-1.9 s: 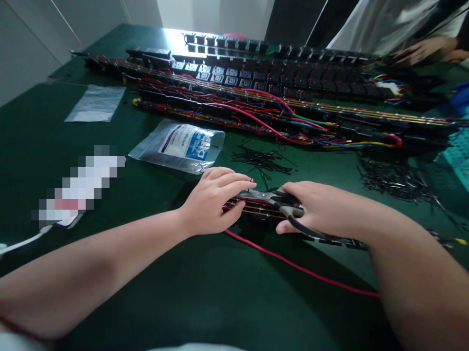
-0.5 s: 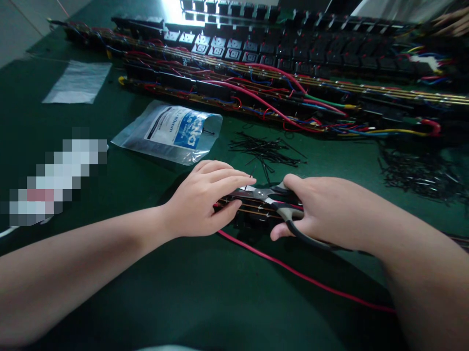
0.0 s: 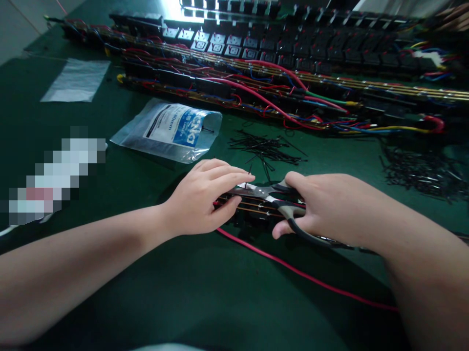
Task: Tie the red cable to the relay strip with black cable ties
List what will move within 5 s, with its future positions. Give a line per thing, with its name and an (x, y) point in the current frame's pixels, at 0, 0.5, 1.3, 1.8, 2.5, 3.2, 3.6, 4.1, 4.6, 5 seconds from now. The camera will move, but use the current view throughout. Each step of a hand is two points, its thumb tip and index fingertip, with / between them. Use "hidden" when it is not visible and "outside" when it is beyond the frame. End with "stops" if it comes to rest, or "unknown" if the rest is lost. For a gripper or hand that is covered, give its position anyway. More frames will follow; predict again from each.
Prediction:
black cable tie tail: (245, 184) (245, 183) (239, 156) (232, 160) stops
black cable tie tail: hidden hidden hidden (224, 170) (239, 181) (240, 187) stops
left hand: (237, 195)/(253, 181) (237, 193)/(253, 180) (236, 180)/(247, 161) (214, 165)/(228, 156) (233, 189)/(242, 170) (230, 186)/(249, 189) (235, 185)/(250, 188) (232, 183)/(249, 188) (233, 182)/(247, 185) (226, 176)/(244, 179)
right hand: (268, 230)/(292, 201) (269, 225)/(291, 201) (267, 221)/(292, 201) (298, 214)/(306, 205) unknown

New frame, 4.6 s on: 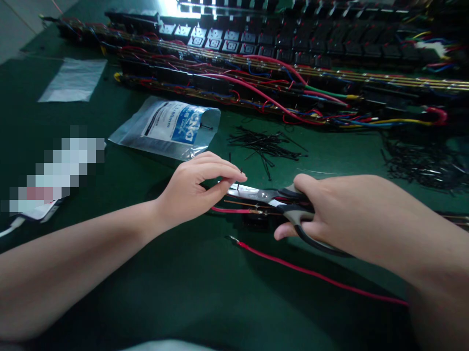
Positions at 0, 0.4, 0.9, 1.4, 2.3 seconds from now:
left hand: (232, 178)/(246, 180) (225, 172)/(243, 175) (217, 170)/(242, 171) (218, 170)/(243, 172) (230, 176)/(243, 173)
right hand: (288, 215)/(307, 206) (301, 211)/(308, 205) (288, 213)/(304, 203) (290, 212)/(305, 204) (292, 209)/(304, 203)

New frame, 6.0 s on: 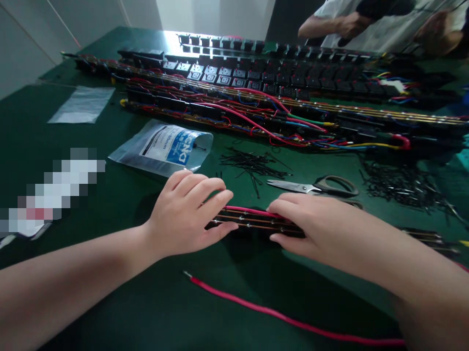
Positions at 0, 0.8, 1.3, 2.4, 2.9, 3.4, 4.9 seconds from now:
red cable with ring terminal: (260, 212) (248, 205) (246, 206) (275, 210) (274, 209) (271, 210) (251, 207)
left hand: (232, 220)/(229, 196) (231, 219)/(230, 205) stops
right hand: (275, 232)/(276, 227) (262, 205)/(251, 212) (268, 226)/(252, 213) unknown

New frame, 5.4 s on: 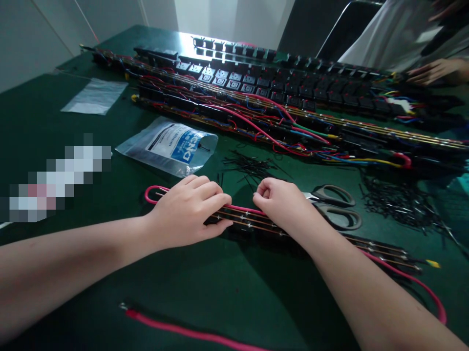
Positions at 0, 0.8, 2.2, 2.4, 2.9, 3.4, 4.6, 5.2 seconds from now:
black relay strip with copper rails: (274, 229) (273, 228) (262, 228) (262, 227) (263, 229) (263, 228) (263, 228) (258, 231)
red cable with ring terminal: (253, 211) (250, 210) (238, 210) (238, 210) (238, 211) (240, 212) (243, 213) (232, 210)
black cable tie: (256, 189) (258, 191) (235, 194) (232, 197) (234, 202) (235, 201) (247, 194) (240, 207)
left hand: (227, 216)/(226, 205) (227, 217)/(226, 204) (221, 205)/(231, 197) (220, 204)/(230, 198) (223, 208)/(228, 205) (228, 219)/(229, 209) (225, 225)/(228, 210) (223, 223)/(225, 209)
right hand: (256, 195)/(257, 199) (258, 195)/(258, 199) (237, 198)/(231, 194) (238, 199)/(231, 198) (235, 203)/(235, 199) (236, 198)/(239, 199) (243, 188)/(245, 191) (235, 209)/(235, 209)

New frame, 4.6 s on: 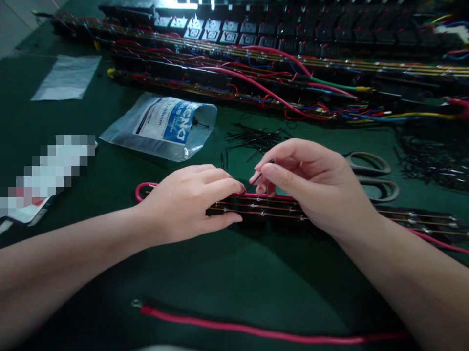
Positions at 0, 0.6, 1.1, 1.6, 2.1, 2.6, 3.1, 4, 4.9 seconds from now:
black relay strip with copper rails: (282, 213) (276, 217) (274, 219) (271, 218) (272, 223) (275, 225) (275, 217) (262, 216) (278, 213)
red cable with ring terminal: (256, 196) (243, 195) (238, 194) (237, 193) (235, 193) (236, 193) (236, 194) (235, 195) (248, 195)
black cable tie: (262, 174) (254, 191) (241, 218) (241, 215) (240, 215) (239, 215) (240, 215) (239, 193) (254, 186)
left hand: (236, 212)/(238, 194) (234, 210)/(234, 194) (231, 208)/(237, 193) (233, 209)/(233, 193) (236, 209)/(232, 190) (235, 211)/(233, 192) (233, 209)/(242, 188) (226, 187)/(238, 177) (226, 186)/(235, 186)
right hand: (256, 167)/(259, 170) (248, 194)/(248, 194) (246, 216)/(238, 222) (247, 212)/(243, 224) (249, 221)/(244, 226) (249, 219)/(249, 231) (248, 213)/(245, 222) (244, 195)/(242, 196) (262, 174)/(266, 172)

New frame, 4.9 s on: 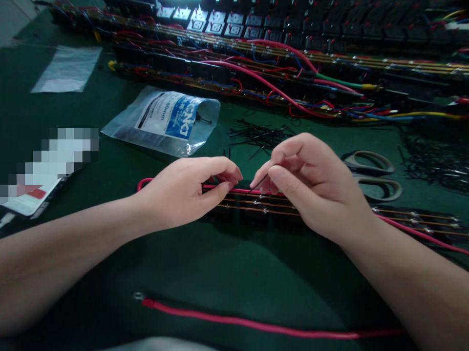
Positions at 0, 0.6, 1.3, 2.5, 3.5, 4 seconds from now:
black relay strip with copper rails: (282, 210) (282, 210) (278, 208) (262, 211) stops
red cable with ring terminal: (251, 192) (245, 191) (239, 191) (244, 192) (238, 190) (242, 190)
black cable tie: (259, 182) (255, 191) (241, 183) (244, 181) (243, 184) (242, 187)
left hand: (229, 182)/(238, 183) (228, 184)/(238, 182) (227, 189)/(244, 176) (232, 190)/(246, 183) (231, 198)/(248, 180) (231, 190)/(239, 187)
right hand: (266, 170)/(271, 169) (260, 182)/(261, 183) (250, 207)/(246, 209) (252, 182)/(251, 183) (256, 187)/(245, 188) (254, 187)/(254, 197)

